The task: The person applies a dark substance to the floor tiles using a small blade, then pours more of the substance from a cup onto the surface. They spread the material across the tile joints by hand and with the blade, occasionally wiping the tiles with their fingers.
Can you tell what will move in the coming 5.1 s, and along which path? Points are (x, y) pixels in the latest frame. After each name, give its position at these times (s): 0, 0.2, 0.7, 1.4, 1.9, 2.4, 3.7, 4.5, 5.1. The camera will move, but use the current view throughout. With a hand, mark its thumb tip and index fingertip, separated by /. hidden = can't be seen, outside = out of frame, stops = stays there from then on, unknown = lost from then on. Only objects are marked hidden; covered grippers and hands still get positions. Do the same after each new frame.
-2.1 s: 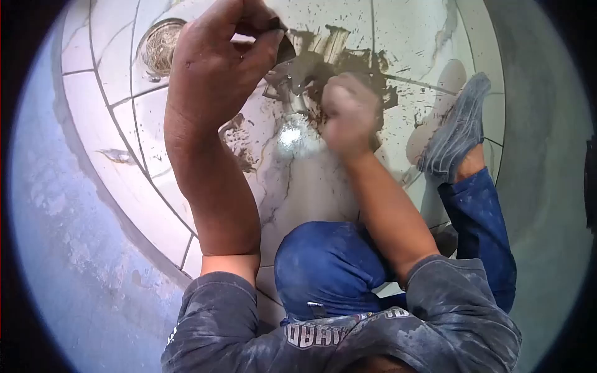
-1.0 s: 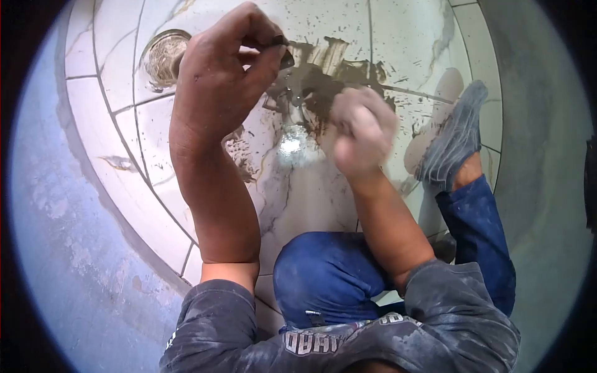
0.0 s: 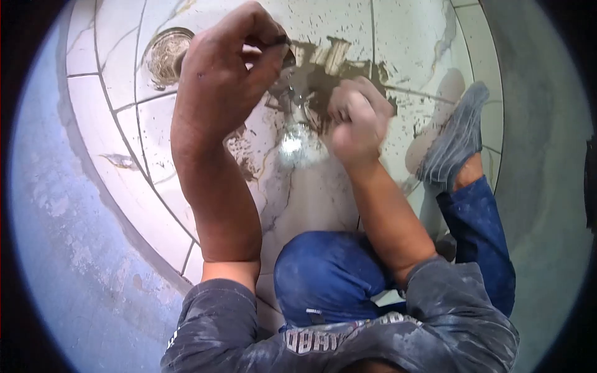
small dark pointed blade: (288, 54) (289, 55) (288, 57) (291, 70) (293, 68) (288, 66) (292, 62) (304, 58) (336, 62)
left hand: (278, 40)/(277, 33) (280, 49)/(278, 42) (281, 51)/(277, 40) (286, 49)/(279, 45) (286, 47)/(278, 40) (292, 44)/(285, 41) (293, 48)/(290, 47) (290, 48)/(287, 45) (327, 54)/(322, 49)
right hand: (350, 90)/(343, 107) (357, 92)/(350, 113) (343, 97)/(341, 116) (331, 168)/(326, 138) (339, 166)/(331, 139) (324, 111)/(324, 123) (332, 112)/(334, 125) (343, 114)/(342, 133) (343, 112)/(341, 130)

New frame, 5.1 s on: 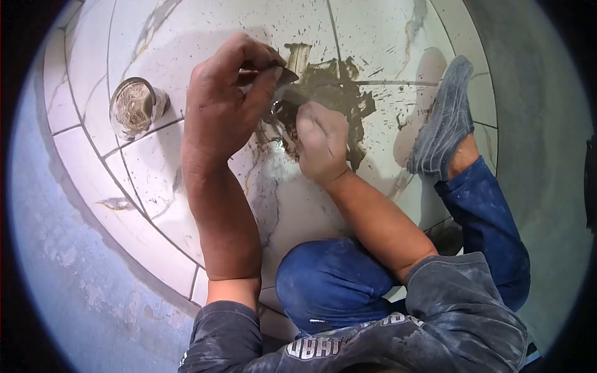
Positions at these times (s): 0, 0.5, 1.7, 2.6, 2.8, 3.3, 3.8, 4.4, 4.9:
small dark pointed blade: (285, 76) (260, 70) (249, 71) (223, 66) (238, 62) (244, 71) (238, 69) stops
left hand: (274, 70)/(267, 66) (245, 69)/(237, 65) (234, 72)/(228, 64) (219, 78)/(215, 73) (227, 76)/(225, 63) (231, 73)/(226, 64) (226, 77)/(221, 71) (228, 74)/(222, 70) (232, 69)/(224, 65)
right hand: (303, 126)/(309, 143) (317, 111)/(311, 128) (309, 104)/(302, 125) (311, 122)/(309, 132) (305, 126)/(306, 140) (300, 114)/(307, 124) (330, 121)/(329, 138) (308, 117)/(306, 131) (311, 117)/(314, 130)

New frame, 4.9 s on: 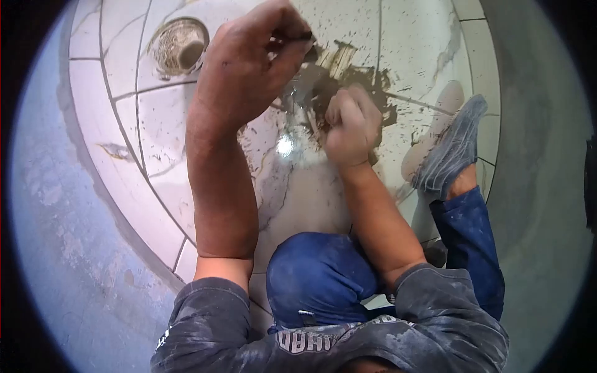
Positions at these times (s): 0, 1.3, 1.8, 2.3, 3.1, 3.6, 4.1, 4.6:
small dark pointed blade: (310, 48) (318, 54) (305, 53) (290, 42) (277, 21) (263, 5) (273, 8) (297, 20)
left hand: (302, 43)/(299, 36) (305, 43)/(303, 31) (293, 42)/(293, 27) (267, 35)/(262, 15) (241, 13)/outside (202, 1)/outside (203, 4)/outside (240, 14)/outside
right hand: (358, 111)/(353, 124) (353, 108)/(346, 125) (282, 173)/(290, 173) (267, 150)/(274, 150) (237, 123)/(248, 128) (329, 175)/(334, 175) (335, 109)/(333, 119) (333, 104)/(331, 117)

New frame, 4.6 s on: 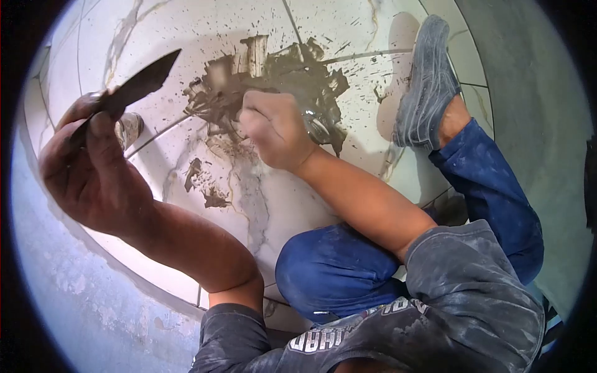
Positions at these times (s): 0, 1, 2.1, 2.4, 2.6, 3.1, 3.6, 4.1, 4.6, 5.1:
small dark pointed blade: (136, 87) (150, 87) (139, 86) (202, 81) (262, 71) (305, 68) (288, 79) hidden hidden hidden
left hand: (94, 125)/(78, 123) (106, 117)/(89, 111) (100, 116)/(102, 104) (179, 82)/(167, 68) (255, 82)/(250, 66) (169, 56)/(165, 55) (144, 74)/(147, 56) (141, 79)/(144, 59) (133, 81)/(135, 63) (129, 81)/(130, 64)
right hand: (243, 114)/(256, 123) (328, 60)/(311, 84) (281, 15)/outside (312, 60)/(312, 41) (271, 90)/(276, 64) (315, 68)/(314, 60) (310, 87)/(299, 79) (305, 107)/(292, 99) (264, 120)/(259, 118) (256, 126)/(238, 119)

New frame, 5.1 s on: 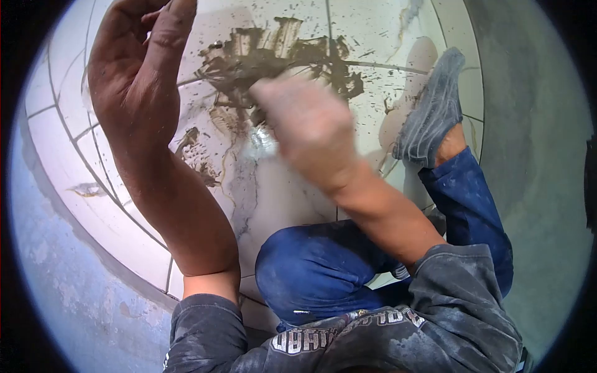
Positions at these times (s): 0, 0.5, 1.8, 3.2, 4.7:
small dark pointed blade: hidden hidden (304, 143) (303, 157) (303, 157)
left hand: (172, 7)/outside (166, 11)/outside (158, 14)/outside outside unknown
right hand: (280, 104)/(265, 92) (284, 97)/(272, 80) (318, 173)/(303, 165) (307, 47)/(299, 72) (321, 49)/(312, 66)

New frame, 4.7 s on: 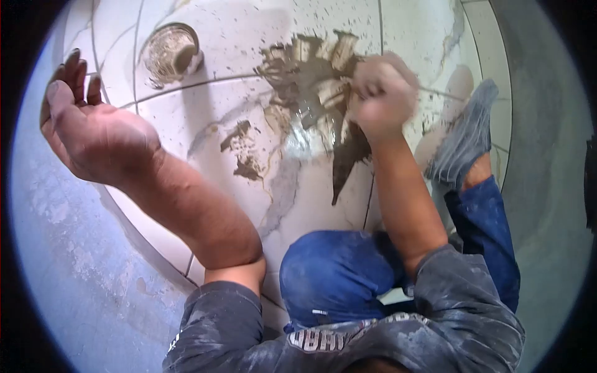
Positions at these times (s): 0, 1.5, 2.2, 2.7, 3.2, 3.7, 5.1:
grout-stained plastic cup: (173, 54) (276, 58) (283, 61) (268, 55) (193, 17) (202, 20) (279, 61)
left hand: (55, 99)/(68, 59) (267, 89)/(280, 34) (272, 91)/(287, 38) (264, 86)/(269, 34) (221, 29)/(198, 2) (229, 39)/(207, 9) (269, 82)/(281, 35)
right hand: (380, 69)/(369, 83) (380, 74)/(369, 89) (382, 66)/(374, 89) (367, 55)/(362, 79) (385, 67)/(377, 87) (383, 79)/(376, 95) (371, 61)/(362, 79)

